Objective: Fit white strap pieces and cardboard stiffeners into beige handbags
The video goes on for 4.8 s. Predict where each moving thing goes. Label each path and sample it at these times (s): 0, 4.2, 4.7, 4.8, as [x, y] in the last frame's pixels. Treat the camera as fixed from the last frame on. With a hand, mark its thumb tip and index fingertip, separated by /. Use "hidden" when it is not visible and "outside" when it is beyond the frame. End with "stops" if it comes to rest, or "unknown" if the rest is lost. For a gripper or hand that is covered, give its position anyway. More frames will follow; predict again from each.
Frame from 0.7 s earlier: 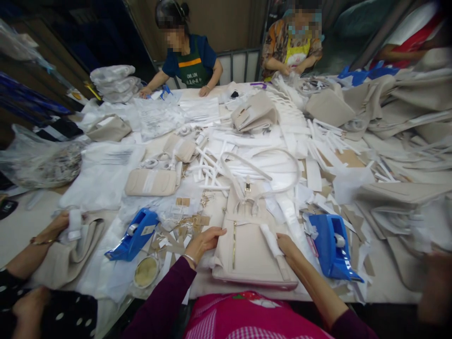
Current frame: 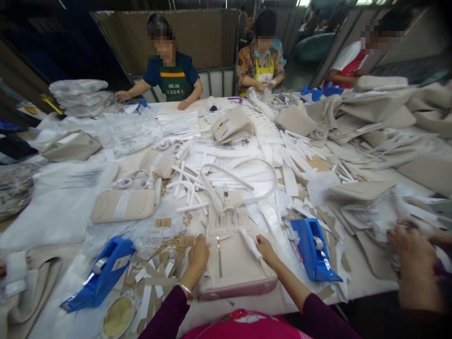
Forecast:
beige handbag: [234, 252] [222, 206] stops
white foam sheet: [267, 139] [267, 139] [288, 138] [289, 137]
right hand: [258, 247]/[257, 245] [263, 144]/[266, 136] [271, 149]/[271, 147] [277, 147]/[274, 147]

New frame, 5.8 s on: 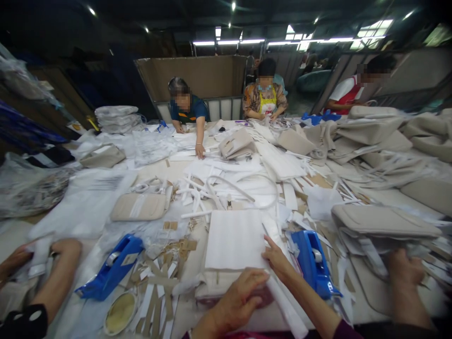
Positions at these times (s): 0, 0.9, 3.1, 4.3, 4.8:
white foam sheet: [235, 239] [231, 257] [238, 266] stops
white-wrapped shoulder strap: [279, 297] [280, 299] [261, 259] [277, 278] [277, 269]
left hand: [260, 302]/[270, 280] [237, 250]/[239, 239] [263, 250]/[270, 251] [250, 225]/[253, 215] [272, 255]/[276, 258]
right hand: [264, 257]/[262, 235] [263, 263]/[253, 248] [221, 228]/[222, 225] [287, 308]/[281, 300] [260, 220]/[255, 218]

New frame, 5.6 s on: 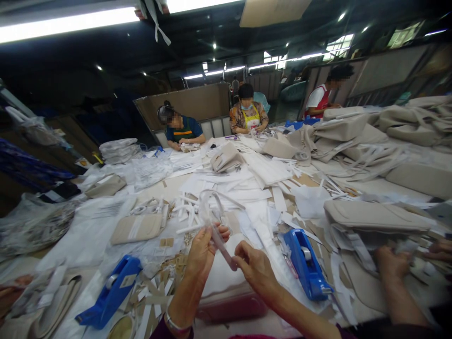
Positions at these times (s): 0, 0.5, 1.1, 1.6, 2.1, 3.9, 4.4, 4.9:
white-wrapped shoulder strap: [220, 243] [219, 237] [215, 237] [215, 238] [216, 243] [229, 246] [227, 248] [231, 249]
left hand: [213, 226]/[218, 225] [217, 234]/[219, 232] [217, 243]/[216, 233] [210, 235]/[217, 228] [216, 235]/[221, 230] [227, 234]/[231, 238] [226, 230]/[232, 238] [231, 231]/[232, 238]
right hand: [236, 260]/[236, 264] [222, 238]/[225, 244] [224, 236]/[220, 237] [221, 245]/[221, 249] [223, 252]/[222, 257] [230, 260]/[228, 256] stops

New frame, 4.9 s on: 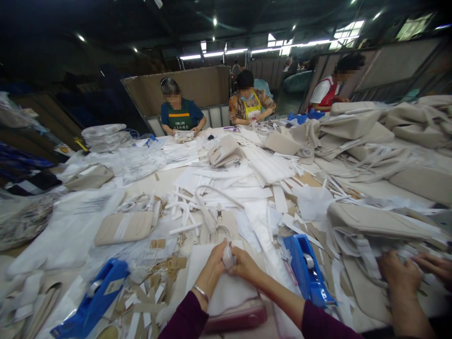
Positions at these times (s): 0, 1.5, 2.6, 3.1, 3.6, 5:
white foam sheet: [218, 278] [214, 279] [208, 279] stops
white-wrapped shoulder strap: [228, 256] [235, 264] [236, 261] [233, 261] [234, 259] [232, 263]
white foam wrapping piece: hidden [275, 290] [238, 265] [234, 263] stops
left hand: [229, 235]/[230, 243] [231, 251]/[228, 258] [233, 257]/[232, 257] [235, 262]/[235, 263] [240, 270]/[239, 271] [240, 267]/[238, 266]
right hand: [231, 269]/[229, 264] [260, 296]/[258, 292] [241, 279]/[240, 278] [239, 277]/[240, 278] [240, 274]/[242, 272] [240, 276]/[242, 276]

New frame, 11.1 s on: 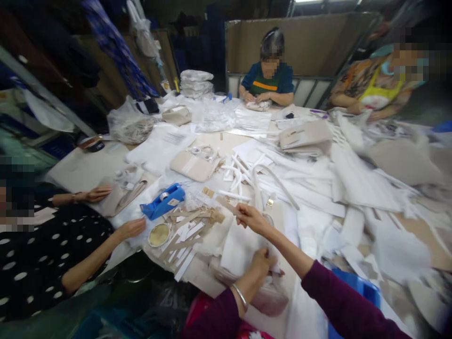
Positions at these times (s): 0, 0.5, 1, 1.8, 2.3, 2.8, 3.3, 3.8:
white-wrapped shoulder strap: [273, 258] [285, 254] [285, 254] [285, 256] [282, 263] [278, 260] [282, 268] [286, 266]
cardboard strip: [228, 205] [304, 265] [290, 263] [290, 252] [279, 256] [273, 254] [279, 262] [285, 261]
white foam wrapping piece: [273, 256] [284, 250] [285, 251] [285, 253] [283, 267] [280, 264] [283, 271] [286, 269]
left hand: [286, 260]/[285, 260] [293, 262]/[284, 256] [293, 263]/[287, 260] [293, 265]/[286, 262] [294, 265]/[285, 257] [288, 259]/[284, 258] [289, 264]/[286, 262] [292, 265]/[288, 261]
right hand: [236, 221]/[234, 222] [317, 276]/[325, 282] [291, 262]/[293, 266] [297, 253]/[296, 260] [277, 252]/[278, 255] [276, 255]/[269, 250] [276, 258]/[277, 259] [296, 262]/[286, 263]

